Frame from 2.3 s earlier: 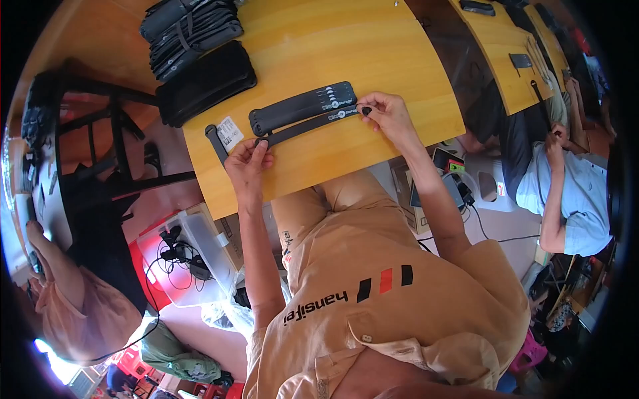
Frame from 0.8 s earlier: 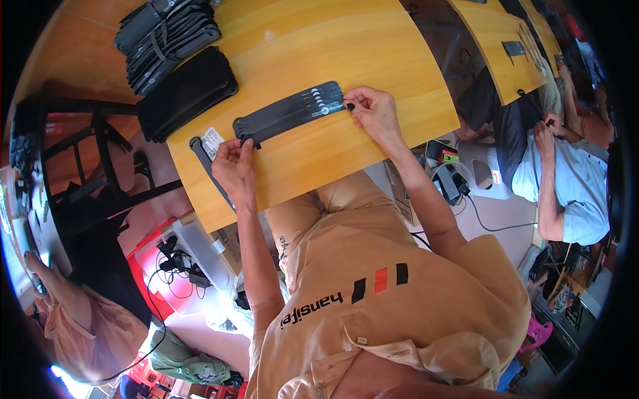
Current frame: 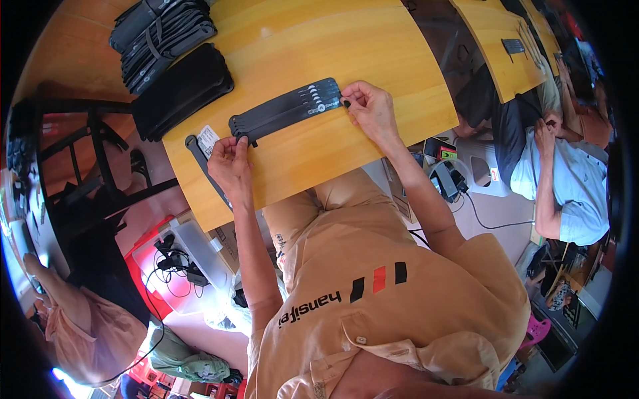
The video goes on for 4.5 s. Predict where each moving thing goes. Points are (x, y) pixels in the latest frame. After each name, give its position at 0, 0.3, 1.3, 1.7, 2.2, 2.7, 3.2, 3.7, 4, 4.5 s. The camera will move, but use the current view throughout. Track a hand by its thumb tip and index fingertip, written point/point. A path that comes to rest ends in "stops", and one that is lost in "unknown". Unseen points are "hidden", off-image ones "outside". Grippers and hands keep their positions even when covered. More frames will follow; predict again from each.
thin stack of black hook-and-loop straps: (207, 168) (207, 168) (207, 168) (207, 168) (207, 168) (207, 168) (207, 168) (231, 200) (222, 195) (231, 194)
left hand: (243, 136)/(239, 141) (243, 136)/(239, 140) (239, 136)/(232, 138) (228, 139)/(217, 134) (311, 137)/(281, 105) (298, 136)/(254, 110) (190, 209)/(187, 193) (243, 226)/(259, 214) (261, 223)/(267, 209) (280, 216)/(276, 206)
right hand: (347, 101)/(344, 96) (346, 99)/(344, 95) (348, 96)/(345, 92) (353, 99)/(348, 92) (323, 126)/(324, 93) (319, 127)/(317, 90) (280, 201)/(256, 186) (275, 234)/(258, 234) (302, 240)/(290, 234) (307, 231)/(299, 233)

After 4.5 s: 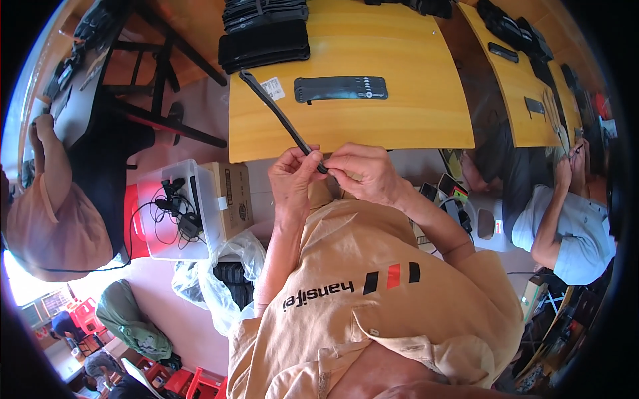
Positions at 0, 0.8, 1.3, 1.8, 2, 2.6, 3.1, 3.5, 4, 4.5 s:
thin stack of black hook-and-loop straps: (283, 120) (276, 134) (283, 147) (299, 121) (286, 130) (288, 115) (293, 127) (289, 148) (295, 154) (222, 188)
left hand: (315, 152)/(314, 146) (297, 155)/(307, 159) (308, 171)/(303, 184) (301, 175)/(306, 178) (298, 177)/(305, 178) (291, 180)/(299, 178) (294, 172)/(298, 181) (288, 175)/(293, 195) (287, 174)/(295, 196) (170, 214)/(172, 231)
right hand: (335, 171)/(330, 165) (320, 172)/(320, 170) (315, 171)/(314, 170) (311, 174)/(312, 171) (309, 172)/(305, 167) (300, 182)/(300, 177) (304, 173)/(301, 167) (302, 171)/(299, 177) (294, 183)/(303, 179) (461, 78)/(452, 80)

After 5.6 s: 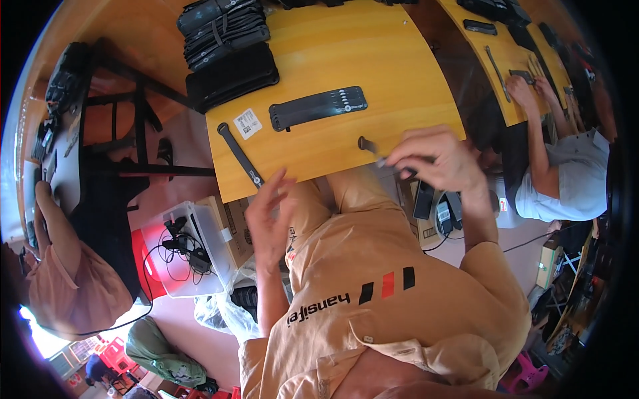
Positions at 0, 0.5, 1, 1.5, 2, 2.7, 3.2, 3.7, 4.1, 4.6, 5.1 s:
black hook-and-loop strap with white logo: (384, 160) (335, 160) (321, 125) (320, 123) (320, 121) (322, 120) (322, 121) (321, 121) (321, 120) stops
left hand: (299, 192)/(284, 170) (309, 179)/(310, 178) (282, 134)/(280, 136) (279, 132)/(276, 133) (277, 130)/(275, 132) stops
right hand: (402, 164)/(393, 162) (385, 138)/(379, 135) (368, 116)/(368, 114) (369, 115)/(367, 111) (369, 114)/(367, 111) (370, 114)/(367, 111) (370, 114)/(367, 111) (368, 112)/(367, 111) (368, 112)/(367, 110) (368, 110)/(366, 109) (369, 117)/(367, 104)

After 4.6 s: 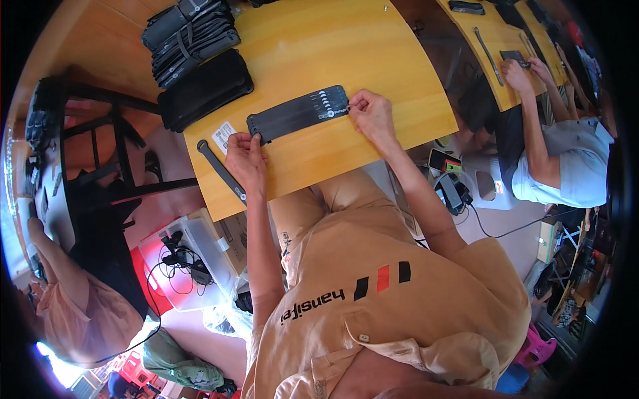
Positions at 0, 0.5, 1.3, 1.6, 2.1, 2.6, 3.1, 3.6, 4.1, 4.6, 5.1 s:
thin stack of black hook-and-loop straps: (222, 171) (222, 171) (222, 171) (224, 181) (236, 196) (244, 190) (255, 200) (250, 195) (237, 194) (266, 213) (241, 228)
left hand: (257, 133)/(252, 137) (279, 137)/(261, 120) (227, 225)/(227, 218) (243, 221)/(249, 215) (258, 200)/(270, 190) (270, 195)/(280, 186) (278, 200)/(285, 212) (279, 215)/(285, 225) (263, 226)/(272, 236) (267, 238)/(277, 252) (196, 266)/(207, 287)
right hand: (352, 107)/(350, 106) (353, 116)/(350, 103) (267, 202)/(263, 187) (257, 201)/(255, 189) (300, 206)/(288, 203) (308, 208)/(298, 210) (301, 205)/(294, 203) (287, 213)/(283, 211) (275, 221)/(274, 221) (271, 239)/(275, 241) (351, 124)/(341, 125)

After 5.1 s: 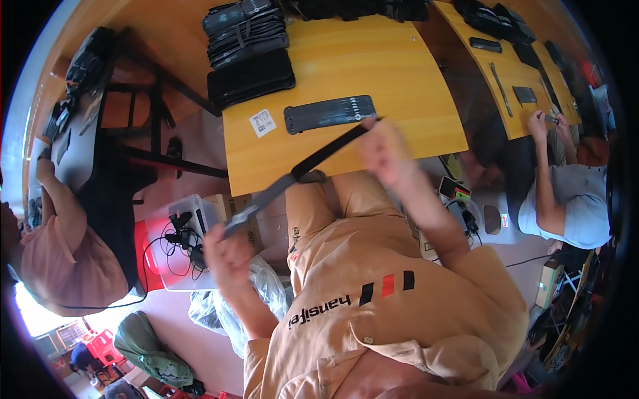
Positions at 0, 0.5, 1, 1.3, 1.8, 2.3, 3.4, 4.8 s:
black hook-and-loop strap with white logo: (324, 153) (415, 145) (369, 162) (346, 187) (334, 138) (331, 129) stops
thin stack of black hook-and-loop straps: (262, 199) (233, 166) (251, 152) stops
left hand: (209, 227)/(213, 252) (223, 203)/(239, 213) (262, 190)/(268, 184) (353, 181)/(359, 173) (294, 147)/(294, 149) (290, 139)/(288, 142) (289, 134)/(287, 137) (286, 132)/(279, 134)
right hand: (375, 121)/(366, 123) (434, 134)/(433, 144) (419, 153)/(412, 146) (381, 166)/(373, 160) (379, 131)/(377, 129) (377, 126)/(376, 122) stops

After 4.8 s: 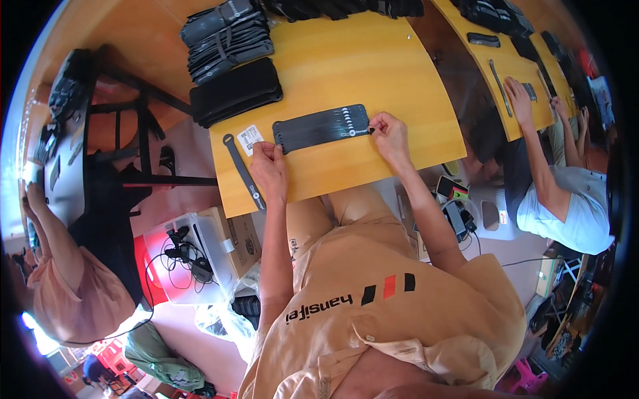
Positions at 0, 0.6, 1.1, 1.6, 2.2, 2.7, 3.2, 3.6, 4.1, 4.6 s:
thin stack of black hook-and-loop straps: (244, 172) (244, 172) (247, 176) (254, 199) (256, 193) (257, 196) (256, 204) (255, 191) stops
left hand: (279, 145)/(272, 147) (229, 234)/(229, 233) (263, 207)/(271, 204) (266, 205)/(279, 201) (275, 199)/(284, 194) (271, 200)/(280, 195) (289, 215)/(285, 214) (283, 221)/(286, 217) (282, 221)/(287, 219) (279, 223)/(284, 222)
right hand: (373, 129)/(374, 126) (259, 207)/(260, 181) (276, 198)/(276, 188) (301, 220)/(293, 213) (314, 221)/(308, 217) (308, 217)/(301, 216) (302, 210)/(300, 207) (293, 217)/(290, 217) (291, 226)/(293, 224) (288, 227)/(289, 223)

